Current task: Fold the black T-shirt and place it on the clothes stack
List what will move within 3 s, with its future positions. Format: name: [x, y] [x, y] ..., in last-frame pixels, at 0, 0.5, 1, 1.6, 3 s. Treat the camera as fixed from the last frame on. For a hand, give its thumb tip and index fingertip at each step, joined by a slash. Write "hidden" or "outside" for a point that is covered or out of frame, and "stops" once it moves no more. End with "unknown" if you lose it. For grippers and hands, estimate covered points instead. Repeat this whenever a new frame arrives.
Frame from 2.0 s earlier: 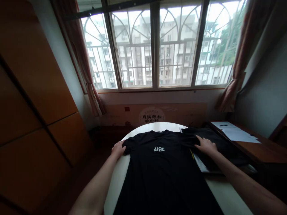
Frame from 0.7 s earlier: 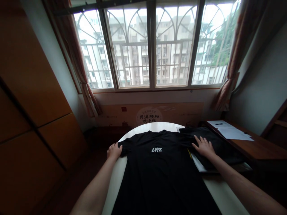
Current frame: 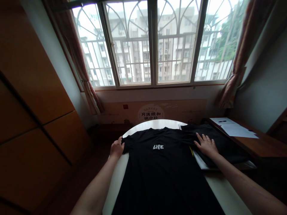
left hand: [123, 143]/[122, 137] [123, 143]/[124, 141] [125, 143]/[123, 137] [132, 139]/[134, 128] [135, 150]/[136, 143]
right hand: [195, 141]/[198, 133] [196, 141]/[196, 134] [195, 140]/[194, 135] [194, 138]/[194, 135] [177, 148]/[173, 138]

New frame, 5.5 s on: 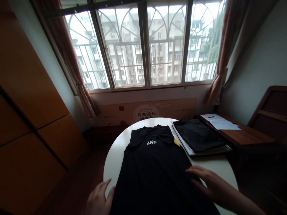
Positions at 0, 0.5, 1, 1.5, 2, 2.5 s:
black printed T-shirt: [156, 168] [154, 161] [153, 156] [153, 156] [153, 157] [156, 159]
right hand: [192, 180]/[185, 172] [160, 136]/[162, 130] [158, 132]/[161, 128] [156, 135]/[159, 130] [160, 140]/[156, 135] [168, 140]/[167, 141]

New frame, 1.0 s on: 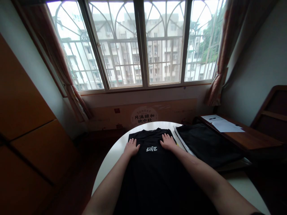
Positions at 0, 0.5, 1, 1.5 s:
black printed T-shirt: [155, 171] [155, 172] [156, 175] [160, 176]
left hand: [140, 144]/[135, 139] [145, 148]/[142, 141] [146, 152]/[148, 146] [158, 147]/[162, 143]
right hand: [160, 141]/[163, 135] [158, 145]/[161, 137] [163, 152]/[158, 145] [174, 152]/[172, 152]

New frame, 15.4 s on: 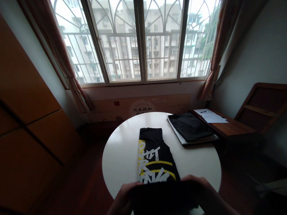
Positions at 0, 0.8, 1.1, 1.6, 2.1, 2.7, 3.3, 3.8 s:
black printed T-shirt: [157, 167] [154, 150] stops
right hand: [184, 190]/[178, 185] [158, 127]/[158, 128] [158, 129]/[156, 126] [146, 141]/[143, 135] [144, 133]/[143, 129] [155, 142]/[154, 135] [174, 160]/[170, 151] [175, 164]/[167, 158]

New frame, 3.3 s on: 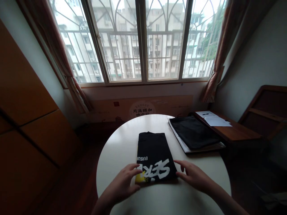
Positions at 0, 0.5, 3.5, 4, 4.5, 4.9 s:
black printed T-shirt: [155, 157] [154, 157] [169, 177] [170, 180] [208, 193] [199, 130]
right hand: [177, 173]/[173, 161] [178, 177]/[169, 169] [200, 194]/[197, 171] [206, 202]/[195, 181] [251, 174]/[236, 161] [222, 100]/[214, 100]

